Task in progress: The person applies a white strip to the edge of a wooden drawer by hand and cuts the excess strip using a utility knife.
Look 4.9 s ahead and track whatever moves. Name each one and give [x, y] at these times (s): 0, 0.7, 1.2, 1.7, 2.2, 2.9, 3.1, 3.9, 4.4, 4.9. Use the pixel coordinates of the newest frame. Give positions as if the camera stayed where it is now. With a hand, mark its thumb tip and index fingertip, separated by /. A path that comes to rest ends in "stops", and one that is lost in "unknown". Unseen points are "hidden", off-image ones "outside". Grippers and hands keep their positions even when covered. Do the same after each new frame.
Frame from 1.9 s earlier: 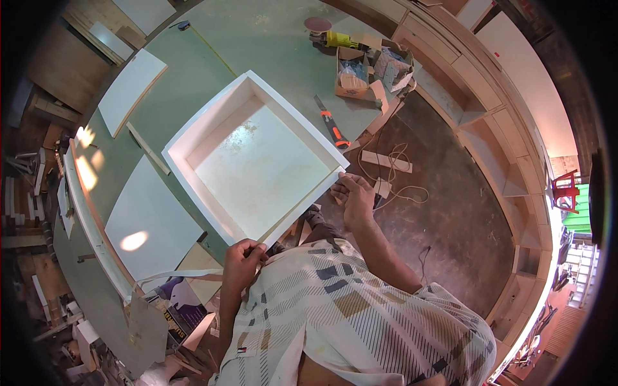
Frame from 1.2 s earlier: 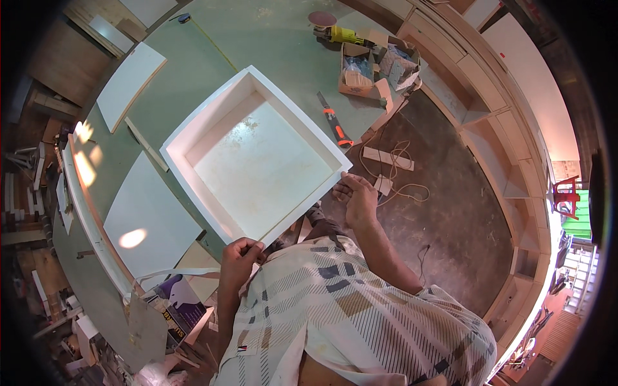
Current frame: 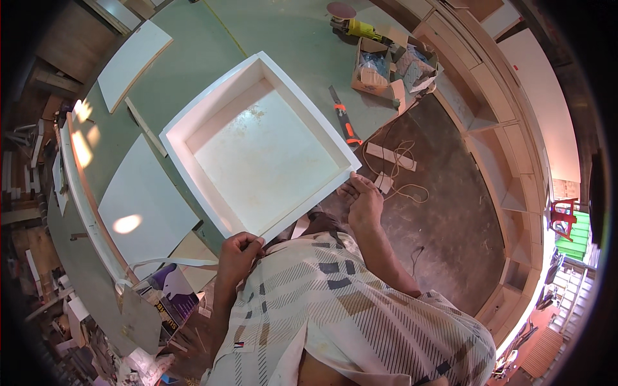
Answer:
long white edge strip: [203, 263] [204, 261] [200, 260] [193, 264] [184, 267] [186, 268] stops
left hand: [260, 238]/[261, 243] [262, 239]/[262, 243] [259, 242]/[258, 247] [252, 248]/[250, 257] [244, 252]/[242, 263] [245, 250]/[243, 259] [247, 249]/[243, 256] [246, 246]/[241, 250] [245, 245]/[240, 250] [242, 246]/[237, 253]
right hand: [355, 172]/[353, 174] [355, 182]/[346, 169] [352, 177]/[347, 169] [318, 205]/[309, 196] [316, 205]/[308, 198] [290, 228]/[282, 219] [291, 228]/[281, 217] [252, 246]/[264, 252] [289, 208]/[296, 218] [348, 154]/[354, 156]

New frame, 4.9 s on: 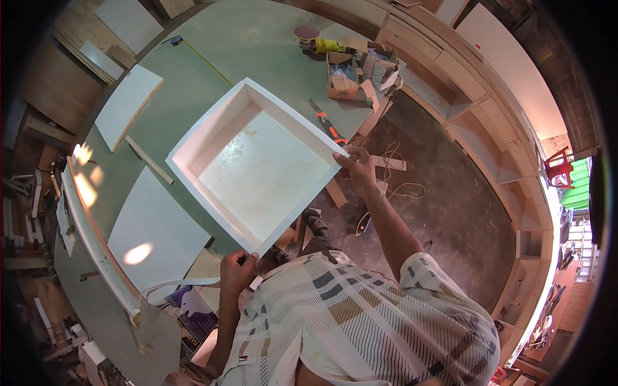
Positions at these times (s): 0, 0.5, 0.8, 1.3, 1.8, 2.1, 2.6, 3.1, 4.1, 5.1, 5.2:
long white edge strip: [205, 281] [203, 284] [200, 284] [194, 291] [206, 281] [212, 271] [218, 264] [219, 263] [220, 263] [136, 310] [136, 310]
orange and black utility knife: [327, 124] [327, 124] [327, 124] [328, 133] [358, 133] [304, 231] [288, 268] [291, 269] hidden [376, 279] [376, 281]
left hand: [254, 253]/[250, 262] [252, 254]/[249, 263] [252, 254]/[249, 263] [253, 258]/[247, 268] [257, 251]/[253, 259] [259, 245]/[255, 252] [262, 237]/[255, 242] [263, 236]/[256, 241] [260, 239]/[256, 243] [179, 242]/[151, 237] [180, 236]/[147, 235]
right hand: [335, 151]/[341, 154] [336, 153]/[336, 157] [337, 151]/[342, 157] [324, 124]/[331, 117] [353, 107]/[351, 114] [302, 214]/[300, 210] [274, 251]/[282, 245] [278, 256]/[284, 246] [302, 272]/[303, 258] [371, 263]/[373, 263] [371, 261]/[373, 262]

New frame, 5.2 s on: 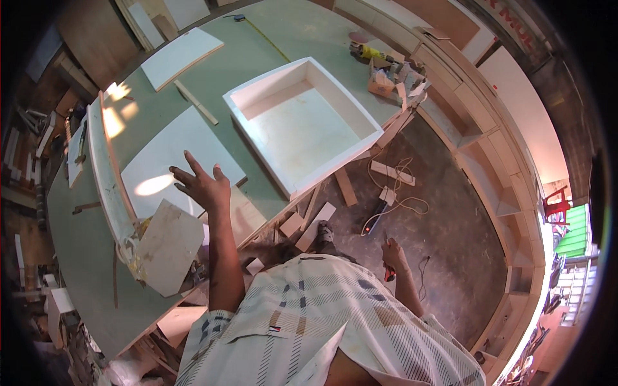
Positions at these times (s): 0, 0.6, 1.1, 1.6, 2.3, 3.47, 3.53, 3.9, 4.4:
orange and black utility knife: [388, 261] [409, 198] [380, 104] [368, 102] [360, 101] hidden hidden [365, 101] [365, 101]
left hand: [217, 165]/[186, 150] [206, 174]/[195, 172] [270, 193]/[260, 200] [278, 194]/[278, 202] [275, 197]/[275, 205] [268, 163]/[261, 181] [266, 164]/[262, 177] [266, 169]/[261, 175] [288, 185]/[276, 185]
right hand: [384, 242]/[385, 245] [403, 178]/[404, 182] [372, 96]/[374, 94] [359, 95]/[360, 92] [356, 95]/[356, 86] [309, 66]/[318, 74] [312, 69]/[321, 77] [359, 110]/[361, 116] [381, 283]/[383, 286]

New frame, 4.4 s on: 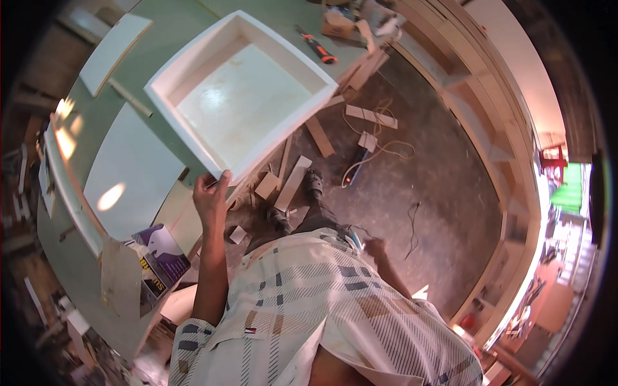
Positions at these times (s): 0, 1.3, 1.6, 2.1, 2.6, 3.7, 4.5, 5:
left hand: [225, 171]/[216, 171] [204, 201]/[192, 194] [307, 187]/[301, 198] [351, 159]/[345, 168] [392, 121]/[382, 131] [454, 232]/[452, 225] [361, 301]/[362, 297] [340, 348]/[342, 355]
right hand: [361, 241]/[363, 244] [390, 242]/[389, 242] [376, 258]/[373, 264] [402, 237]/[401, 237] [447, 184]/[446, 183] [432, 136]/[431, 135] [376, 151]/[374, 147] [282, 221]/[284, 215]

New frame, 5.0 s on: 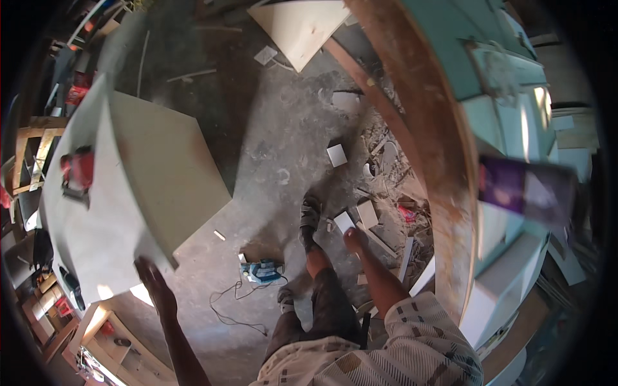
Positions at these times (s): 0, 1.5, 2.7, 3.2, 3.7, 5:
small white square block: [336, 155] [417, 184] [492, 337] [521, 311] [504, 328] [493, 341]
left hand: [163, 260]/[146, 250] [179, 228]/[154, 228] [494, 310]/[489, 298] [492, 312]/[485, 303] stops
right hand: [355, 231]/[357, 234] [452, 191]/[400, 157] [490, 332]/[498, 336] [521, 308]/[522, 311] [505, 328]/[504, 325] [491, 340]/[493, 340]

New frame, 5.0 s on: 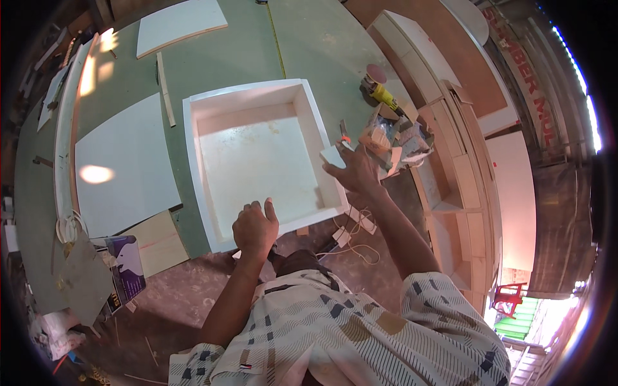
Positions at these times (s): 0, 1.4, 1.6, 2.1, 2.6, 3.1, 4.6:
small white square block: [334, 156] [320, 117] [329, 148] [353, 221] [348, 193] [309, 96] [346, 212]
left hand: [268, 198]/[259, 209] [264, 200]/[255, 212] [266, 198]/[256, 209] [266, 195]/[256, 205] [266, 197]/[255, 207] [259, 202]/[248, 213] [188, 248]/[183, 241]
right hand: [326, 167]/[340, 143] [314, 123]/[324, 106] [325, 159]/[335, 137] [346, 226]/[358, 197] [338, 204]/[352, 176] [304, 103]/[314, 86] [353, 222]/[334, 199]

